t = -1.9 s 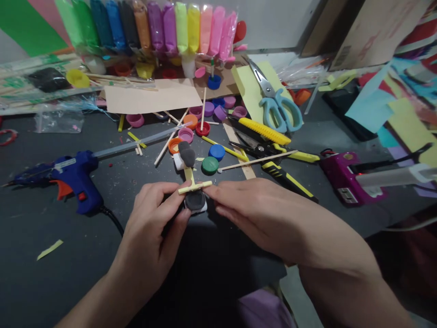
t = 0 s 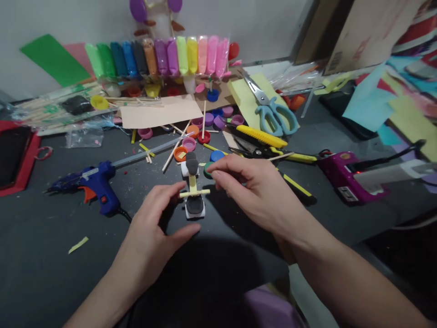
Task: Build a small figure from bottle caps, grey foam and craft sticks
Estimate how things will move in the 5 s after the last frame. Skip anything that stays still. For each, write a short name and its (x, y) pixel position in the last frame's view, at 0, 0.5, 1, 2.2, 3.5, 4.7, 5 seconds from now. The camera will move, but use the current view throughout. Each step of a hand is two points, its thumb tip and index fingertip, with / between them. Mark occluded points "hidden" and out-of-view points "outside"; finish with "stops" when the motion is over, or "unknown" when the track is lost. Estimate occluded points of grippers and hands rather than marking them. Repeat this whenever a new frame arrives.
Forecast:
bottle cap and craft stick figure with grey foam: (193, 187) (187, 179) (188, 180) (165, 182) (181, 178) (171, 185) (169, 186)
left hand: (193, 215)/(188, 184) (176, 202)/(178, 183) (172, 192)/(172, 178) (175, 185)/(173, 176) (175, 185)/(174, 176) (180, 187)/(178, 180) (181, 188)/(176, 183)
right hand: (213, 172)/(206, 177) (218, 162)/(211, 168) (225, 150)/(217, 155) (165, 191)/(170, 187) (210, 162)/(194, 154) (169, 183)/(174, 186) (163, 185)/(171, 187)

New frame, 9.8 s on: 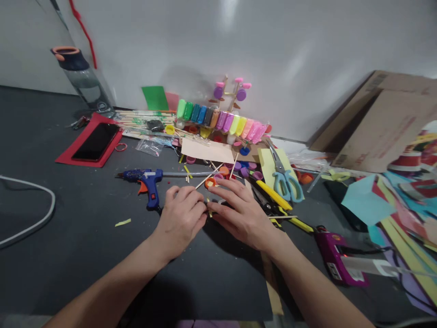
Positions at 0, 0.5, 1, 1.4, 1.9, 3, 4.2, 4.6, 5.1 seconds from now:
bottle cap and craft stick figure with grey foam: (209, 210) (206, 210) (207, 210) (212, 208) (212, 199) (216, 206) (215, 225) stops
left hand: (206, 209)/(205, 212) (189, 200)/(191, 199) (191, 203)/(196, 205) (198, 221)/(201, 204) (203, 208)/(199, 203) (198, 207)/(200, 205) (200, 234)/(208, 223) (204, 235)/(205, 228) (194, 235)/(209, 210)
right hand: (215, 213)/(208, 207) (215, 212)/(209, 206) (216, 212)/(209, 206) (238, 189)/(231, 183) (232, 200)/(234, 172) (235, 198)/(227, 190) (233, 207)/(221, 200) (230, 209)/(217, 202) (233, 205)/(220, 201)

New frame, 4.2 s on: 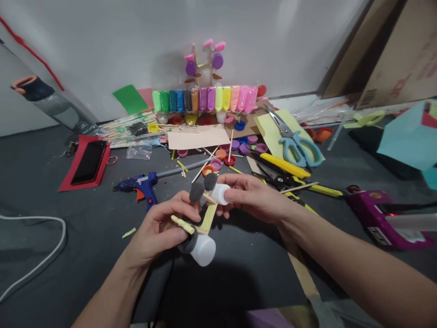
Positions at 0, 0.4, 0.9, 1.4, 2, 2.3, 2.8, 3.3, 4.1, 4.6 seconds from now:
bottle cap and craft stick figure with grey foam: (206, 220) (205, 221) (206, 219) (203, 197) (191, 219) (191, 219) (206, 222) (211, 230) (211, 228) (215, 227)
left hand: (188, 234)/(196, 220) (192, 235)/(193, 227) (174, 240)/(194, 205) (207, 230)/(196, 191) (184, 206)/(182, 183) (194, 204)/(186, 177) (213, 214)/(196, 182) (216, 216)/(202, 188) (216, 219)/(196, 184) (215, 218)/(203, 188)
right hand: (223, 194)/(213, 189) (220, 197)/(210, 192) (222, 193)/(213, 191) (228, 187)/(216, 173) (208, 243)/(212, 214) (217, 243)/(207, 230) (206, 218)/(205, 196) (200, 213)/(204, 209) (221, 200)/(208, 196) (214, 206)/(214, 204)

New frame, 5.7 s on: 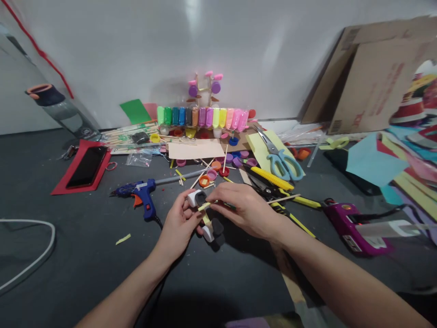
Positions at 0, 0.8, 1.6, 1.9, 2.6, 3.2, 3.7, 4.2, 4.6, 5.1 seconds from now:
yellow clay in clear plastic bag: (191, 132) (191, 132) (191, 132) (191, 132) (191, 132) (191, 132) (192, 133) (219, 127) (270, 153) (263, 161)
left hand: (207, 208)/(197, 191) (158, 188)/(165, 194) (191, 155)/(190, 149) (196, 157)/(195, 151) (165, 140)/(162, 134) (191, 143)/(190, 136) (194, 141)/(193, 134) (212, 128)/(208, 135) (289, 151)/(263, 168) (283, 161)/(258, 176)
right hand: (211, 205)/(207, 205) (240, 172)/(232, 175) (271, 161)/(264, 165) (270, 160)/(264, 160) (256, 163)/(250, 163) (257, 165)/(251, 165) (259, 165)/(252, 167) (263, 162)/(254, 164) (269, 158)/(264, 163) (265, 164)/(260, 172)

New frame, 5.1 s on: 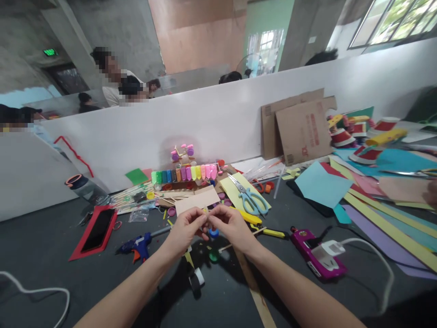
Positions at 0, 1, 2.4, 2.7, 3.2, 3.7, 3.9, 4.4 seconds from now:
yellow clay in clear plastic bag: (206, 214) (207, 216) (201, 203) (207, 208) (203, 216) (204, 216) (204, 217) (204, 220)
left hand: (212, 214)/(208, 223) (211, 217)/(206, 225) (209, 220)/(212, 224) (203, 219)/(209, 225) (198, 221)/(192, 228) (198, 220)/(197, 218) (199, 221)/(199, 211) (196, 223)/(198, 217)
right hand: (208, 216)/(210, 220) (209, 216)/(212, 224) (213, 210)/(210, 197) (208, 213)/(205, 201) (205, 219)/(205, 219) (208, 219)/(205, 217) (208, 219)/(205, 219) (206, 220)/(203, 222)

